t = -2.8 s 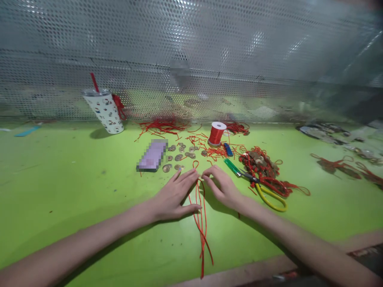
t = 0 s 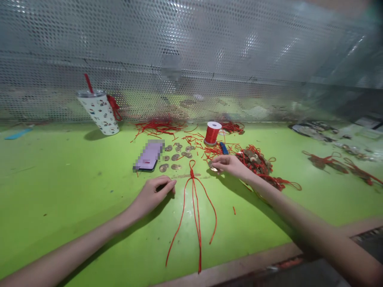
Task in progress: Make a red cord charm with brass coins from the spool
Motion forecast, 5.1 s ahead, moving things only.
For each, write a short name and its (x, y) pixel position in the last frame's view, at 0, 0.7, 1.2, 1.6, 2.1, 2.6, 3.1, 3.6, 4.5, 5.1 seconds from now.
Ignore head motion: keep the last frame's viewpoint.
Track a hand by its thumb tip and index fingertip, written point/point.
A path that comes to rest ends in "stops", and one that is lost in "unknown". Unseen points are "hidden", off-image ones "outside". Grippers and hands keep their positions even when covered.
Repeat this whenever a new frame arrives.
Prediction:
brass coin: (216, 169) (219, 178) hidden hidden hidden hidden hidden hidden hidden hidden
left hand: (176, 182)/(173, 196) (176, 182)/(173, 196) (193, 204)/(193, 199) (193, 191)/(197, 190) unknown
right hand: (211, 166)/(210, 166) (219, 167)/(223, 176) (204, 179)/(196, 175) (201, 182)/(192, 178) (200, 182)/(192, 182) (200, 182)/(195, 183) (199, 182)/(190, 179) stops

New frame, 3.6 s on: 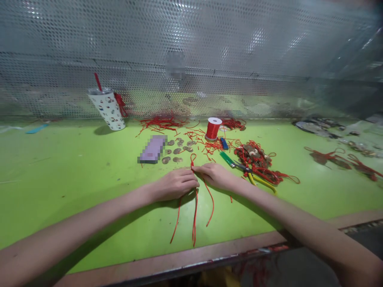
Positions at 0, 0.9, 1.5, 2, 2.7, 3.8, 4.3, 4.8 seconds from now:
brass coin: hidden hidden hidden (200, 168) (198, 173) (196, 171) (194, 173) (194, 174)
left hand: (195, 186)/(198, 189) (193, 199)/(198, 203) (198, 230)/(208, 236) (201, 178)/(200, 182) (199, 175)/(197, 179) (197, 178)/(195, 183) (198, 178)/(196, 182) (199, 178)/(197, 175)

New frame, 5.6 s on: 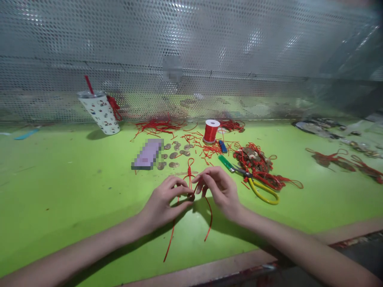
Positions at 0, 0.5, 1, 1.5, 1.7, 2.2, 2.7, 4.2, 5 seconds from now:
brass coin: (191, 196) (190, 175) stops
left hand: (192, 199)/(195, 194) (188, 178)/(194, 174) (188, 178)/(196, 174) (188, 191)/(191, 189) (187, 193)/(191, 190) (179, 210)/(180, 215) (168, 227)/(169, 238) (191, 188)/(194, 189) (192, 184)/(192, 185)
right hand: (204, 179)/(201, 178) (183, 224)/(178, 225) (178, 243)/(174, 250) (196, 179)/(195, 190) (193, 184)/(192, 192) (194, 197)/(201, 202) (199, 210)/(206, 208) (195, 178)/(197, 179) (197, 186)/(200, 189)

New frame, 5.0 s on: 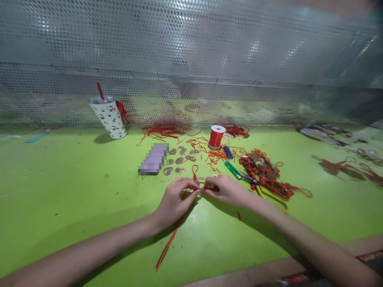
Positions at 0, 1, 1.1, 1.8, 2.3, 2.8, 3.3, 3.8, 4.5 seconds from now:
left hand: (199, 191)/(199, 192) (201, 203)/(204, 206) (202, 208)/(204, 212) (201, 207)/(208, 204) (205, 202)/(202, 181) (205, 201)/(201, 183) (185, 203)/(184, 207) (186, 207)/(186, 209) (184, 193)/(182, 195)
right hand: (203, 192)/(206, 196) (202, 176)/(205, 180) (202, 172)/(206, 177) (203, 167)/(206, 170) (208, 164)/(211, 168) (211, 164)/(214, 161) (213, 165)/(213, 158) (194, 208)/(188, 207) (183, 229)/(194, 234)

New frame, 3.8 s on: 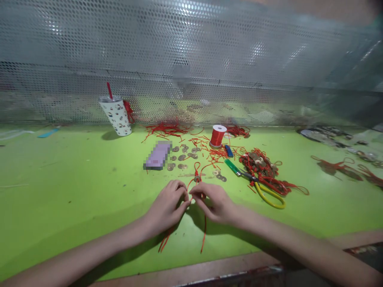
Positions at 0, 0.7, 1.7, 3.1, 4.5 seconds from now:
left hand: (188, 200)/(188, 202) (186, 187)/(184, 189) (194, 196)/(195, 184) (195, 167)/(192, 169) (192, 179)/(187, 179)
right hand: (196, 200)/(190, 199) (185, 219)/(195, 225) (200, 194)/(195, 190) (199, 197)/(195, 192) (208, 165)/(207, 162)

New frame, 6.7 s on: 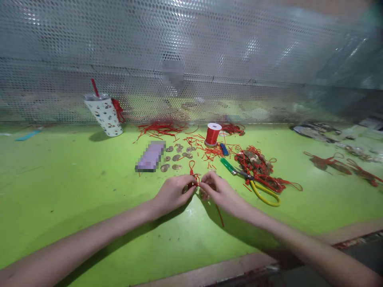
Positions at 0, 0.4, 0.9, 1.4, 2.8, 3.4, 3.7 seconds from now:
left hand: (195, 187)/(197, 188) (193, 188)/(196, 187) (195, 188)/(198, 184) (192, 183)/(192, 180) (197, 184)/(198, 186) (193, 184)/(193, 187) (193, 186)/(192, 188)
right hand: (200, 183)/(202, 186) (191, 188)/(201, 194) (194, 185)/(198, 191) (195, 183)/(197, 191) (192, 179)/(197, 190) (197, 181)/(197, 188) (198, 181)/(201, 188)

